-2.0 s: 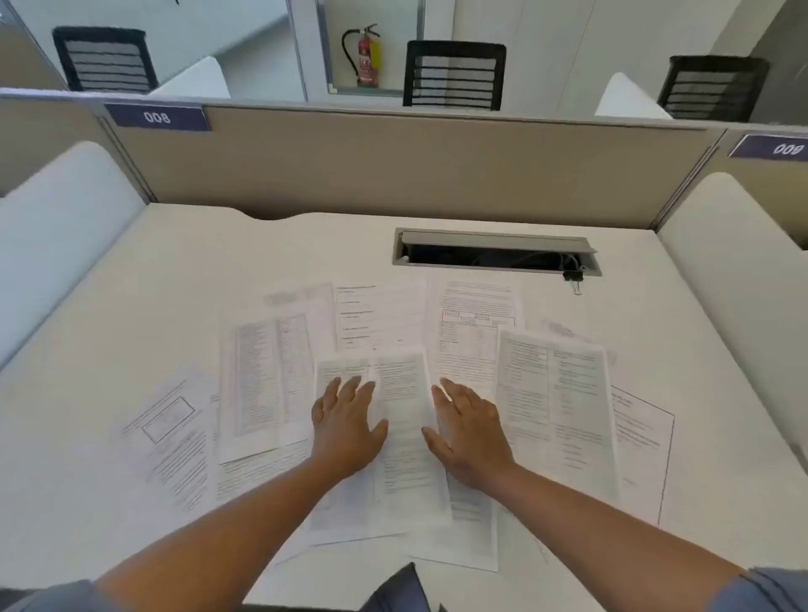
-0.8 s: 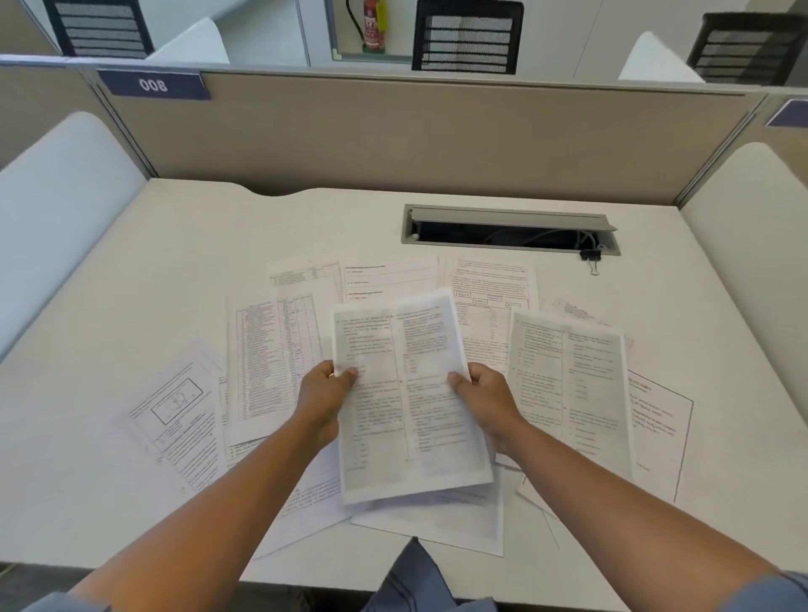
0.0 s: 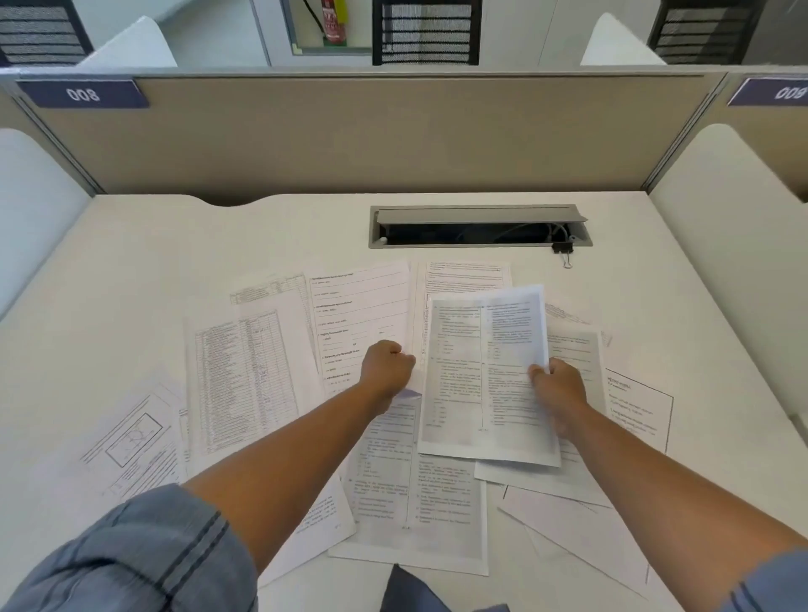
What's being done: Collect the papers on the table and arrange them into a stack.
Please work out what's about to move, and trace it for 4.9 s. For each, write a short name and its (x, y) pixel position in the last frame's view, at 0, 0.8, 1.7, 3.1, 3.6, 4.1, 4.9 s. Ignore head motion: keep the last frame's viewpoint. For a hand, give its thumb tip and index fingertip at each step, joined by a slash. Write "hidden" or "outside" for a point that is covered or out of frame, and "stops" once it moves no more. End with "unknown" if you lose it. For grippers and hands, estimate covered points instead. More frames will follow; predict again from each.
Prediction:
stack of printed papers, begun with a two-column sheet: (487, 372) (449, 347) (455, 353) (476, 353) (429, 372) (434, 383) (440, 387)
text sheet with a row of boxes: (461, 280) (373, 344) (377, 346) (375, 339) (422, 375) (428, 385) (434, 409)
form sheet with ruled lines: (360, 322) (360, 322) (339, 305) hidden hidden hidden hidden
single-column text sheet: hidden hidden hidden hidden (348, 332) (348, 332) (360, 302)
left hand: (408, 362)/(408, 359) (353, 372)/(346, 376) (361, 350)/(350, 343) (300, 348)/(305, 367) (344, 390)/(347, 383) (348, 363)/(346, 363) (288, 317)/(295, 303)
right hand: (535, 365)/(530, 370) (495, 338)/(490, 335) (498, 344)/(492, 346) (486, 328)/(485, 331) (462, 366)/(462, 356) (467, 379)/(468, 370) (464, 363)/(461, 351)

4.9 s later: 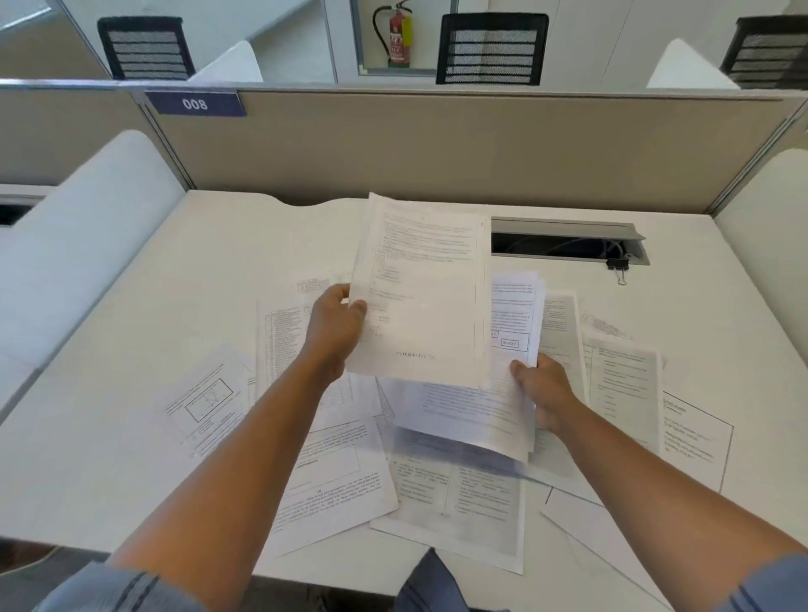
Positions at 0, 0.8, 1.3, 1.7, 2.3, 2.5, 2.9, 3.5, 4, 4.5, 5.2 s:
stack of printed papers, begun with a two-column sheet: (486, 385) (443, 362) (435, 315) (439, 324) (428, 359) (426, 370) (406, 385) (410, 385) (391, 381) (377, 402) (377, 403)
single-column text sheet: (423, 293) (438, 351) (435, 316) (439, 324) (428, 360) (426, 370) (406, 385) (410, 385) (390, 381) (376, 403) (377, 404)
sheet with a long table: (285, 343) (285, 343) (285, 343) (285, 343) (285, 343) (285, 343) (285, 343) (298, 370) (287, 422) (277, 440) (291, 434)
left hand: (357, 301)/(363, 289) (389, 345)/(393, 334) (373, 316)/(378, 305) (387, 333)/(398, 318) (380, 355)/(385, 347) (341, 374)/(328, 355) (302, 397)/(258, 393) (275, 394)/(272, 410) (292, 489)/(289, 471) (294, 485)/(276, 465) (289, 417)/(270, 427)
right hand: (512, 363)/(509, 353) (499, 324)/(480, 328) (481, 329)/(477, 311) (473, 345)/(467, 323) (464, 353)/(465, 345) (461, 358)/(464, 351) (439, 372)/(440, 367) (441, 373)/(443, 371) (423, 367)/(425, 364) (405, 384)/(409, 381) (408, 383)/(411, 381)

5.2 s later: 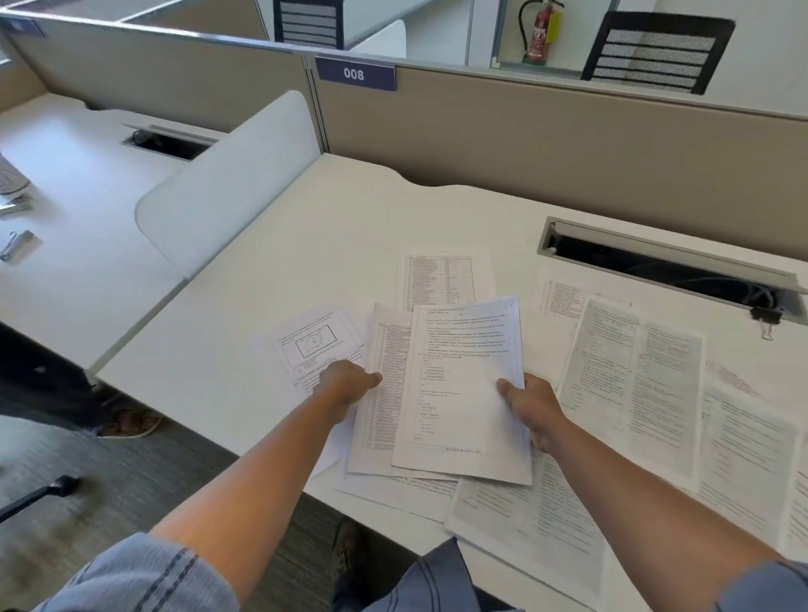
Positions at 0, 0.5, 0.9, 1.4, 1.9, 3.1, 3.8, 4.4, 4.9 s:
stack of printed papers, begun with a two-column sheet: (463, 389) (463, 387) (463, 388) (464, 389) (464, 388) (500, 404) (474, 370) (509, 321) (510, 339)
single-column text sheet: (463, 389) (463, 387) (463, 388) (464, 389) (464, 388) (500, 404) hidden hidden hidden
sheet with a long table: (389, 391) (385, 381) (366, 372) (360, 384) (360, 383) (431, 318) (473, 359) (516, 320) (517, 338)
sheet with bold paragraphs: (398, 488) (398, 488) (361, 465) (363, 476) (366, 474) hidden hidden hidden hidden
sheet with a rectangle diagram: (316, 353) (316, 353) (316, 353) (316, 353) (290, 349) hidden hidden hidden hidden
left hand: (382, 376)/(361, 381) (371, 368)/(371, 369) (338, 369)/(338, 362) (322, 389)/(309, 390) (322, 386)/(317, 375) (387, 269)/(392, 266) (431, 330)/(427, 327) (447, 254)/(447, 283) (410, 284)/(451, 308)
right hand: (500, 378)/(501, 377) (501, 379)/(501, 378) (501, 379)/(501, 376) (501, 379)/(500, 376) (502, 378)/(502, 375) (515, 375)/(513, 370) (540, 337)/(517, 338) (555, 325)/(558, 313) (542, 357)/(541, 335)

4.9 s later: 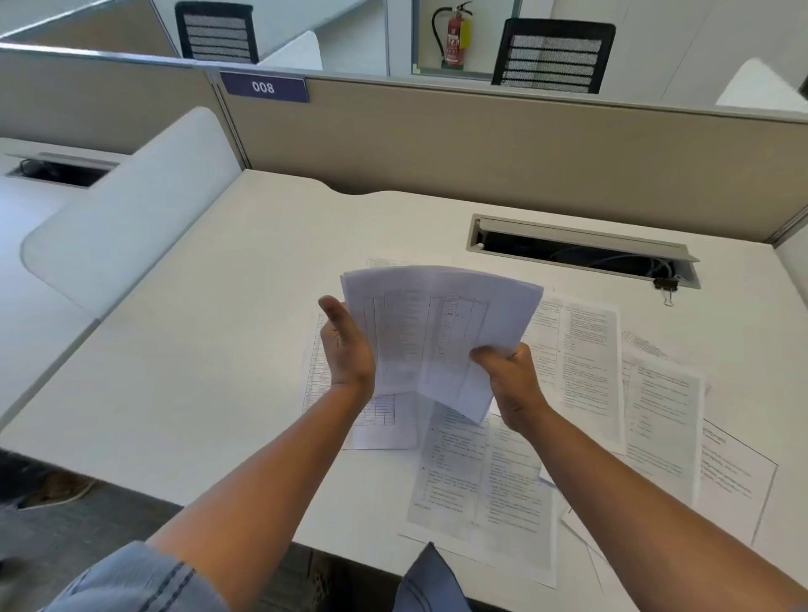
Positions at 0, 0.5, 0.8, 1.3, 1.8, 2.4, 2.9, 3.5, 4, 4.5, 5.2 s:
stack of printed papers, begun with a two-column sheet: (436, 338) (434, 345) (436, 350) (437, 345) (446, 362) (453, 353) (463, 357) stops
sheet with a long table: (436, 338) (434, 345) (436, 350) (437, 345) (446, 362) (453, 353) (463, 357) stops
sheet with a long table: (375, 285) (375, 285) (375, 285) (375, 285) (375, 285) (375, 285) (389, 309) (375, 350) (369, 364) (365, 371) (374, 368)
sheet with a long table: (376, 414) (376, 414) (376, 414) (376, 414) (376, 414) (376, 414) (376, 414) (376, 414) (376, 414) (341, 436) (367, 443)
left hand: (327, 297)/(377, 316) (349, 321)/(371, 335) (347, 319)/(380, 335) (387, 314)/(398, 327) (415, 369)/(411, 361) (422, 353)/(417, 350) (372, 340)/(335, 327) (339, 373)/(335, 369) (331, 367)/(325, 369) (350, 370)/(317, 369) (360, 364)/(347, 363)
right hand: (469, 352)/(466, 330) (467, 363)/(465, 340) (468, 371)/(465, 352) (469, 345)/(469, 341) (488, 369)/(482, 362) (504, 353)/(496, 362) (514, 358)/(505, 368) (517, 357)/(506, 363) (517, 360)/(513, 372) (516, 359)/(507, 369) (516, 359)/(512, 375)

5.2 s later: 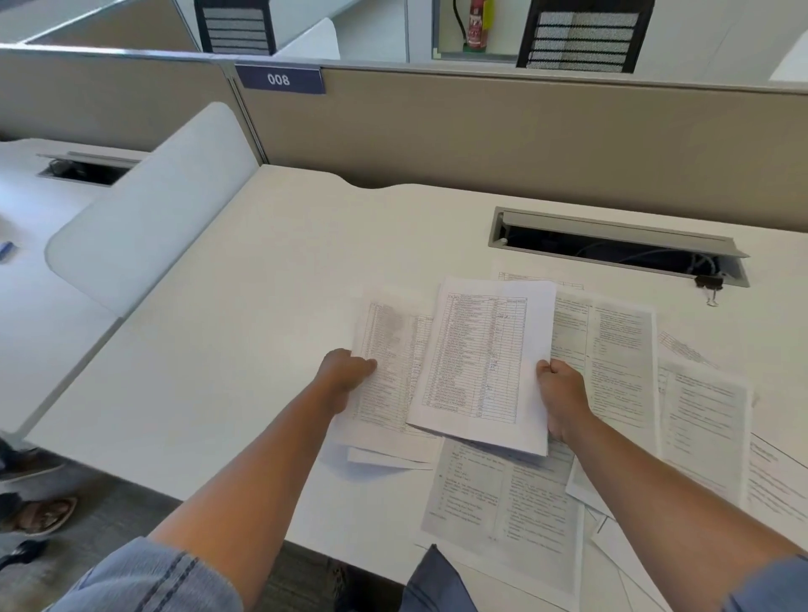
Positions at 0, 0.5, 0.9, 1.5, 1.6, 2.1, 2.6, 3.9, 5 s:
stack of printed papers, begun with a two-column sheet: (485, 363) (485, 365) (509, 385) (461, 349) (465, 350) (468, 346) (475, 324) (457, 361) (549, 369)
sheet with a long table: (485, 363) (485, 365) (509, 385) hidden hidden hidden hidden hidden hidden
sheet with a long table: (391, 372) (389, 309) (444, 296) (449, 344) (452, 346) (466, 346) (475, 324) (458, 361) (550, 368)
left hand: (376, 368)/(363, 365) (381, 300)/(389, 289) (395, 292)/(401, 269) (405, 337)/(406, 330) (407, 331)/(407, 331) (420, 329)/(420, 323) (387, 301)/(424, 317) (434, 346)/(434, 341) (512, 356)/(508, 349)
right hand: (541, 364)/(537, 380) (543, 364)/(536, 375) (542, 360)/(528, 364) (532, 354)/(516, 346) (528, 353)/(512, 351) (522, 347)/(514, 338) (510, 360)/(504, 341) (494, 368)/(489, 365) (608, 374)/(593, 375)

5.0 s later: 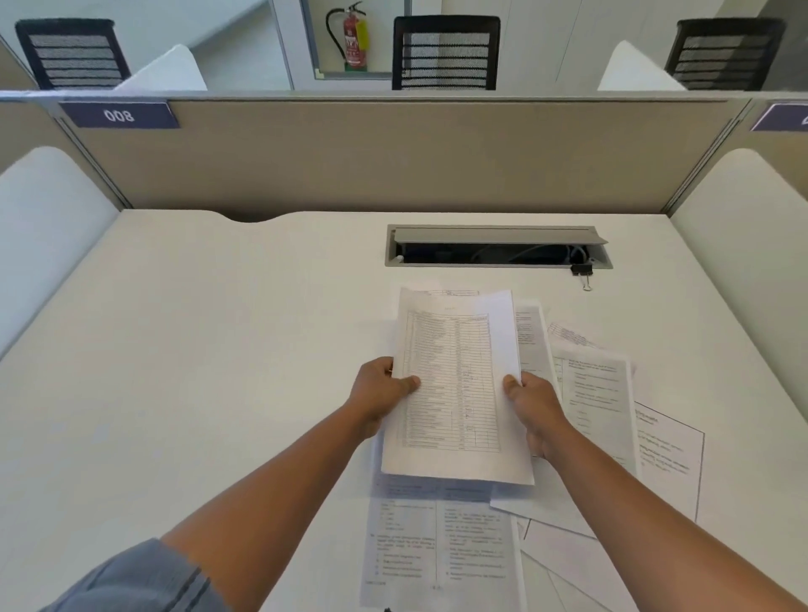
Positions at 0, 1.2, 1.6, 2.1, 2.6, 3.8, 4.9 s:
stack of printed papers, begun with a two-column sheet: (456, 384) (473, 384) (472, 383) (452, 380) (425, 380) (405, 353) (460, 424)
sheet with a long table: (456, 384) (473, 384) (472, 383) (505, 377) hidden hidden hidden
sheet with a short table: (452, 293) (391, 298) (388, 277) (418, 372) (420, 380) (405, 352) (460, 423)
left hand: (418, 379)/(414, 372) (367, 284)/(366, 292) (371, 271)/(373, 273) (359, 355)/(359, 358) (369, 373)/(368, 360) (342, 356)/(356, 343) (417, 420)/(429, 411)
right hand: (509, 376)/(497, 380) (523, 376)/(512, 387) (524, 377)/(514, 386) (505, 373)/(493, 371) (497, 357)/(474, 359) (442, 381)/(434, 353) (584, 426)/(633, 408)

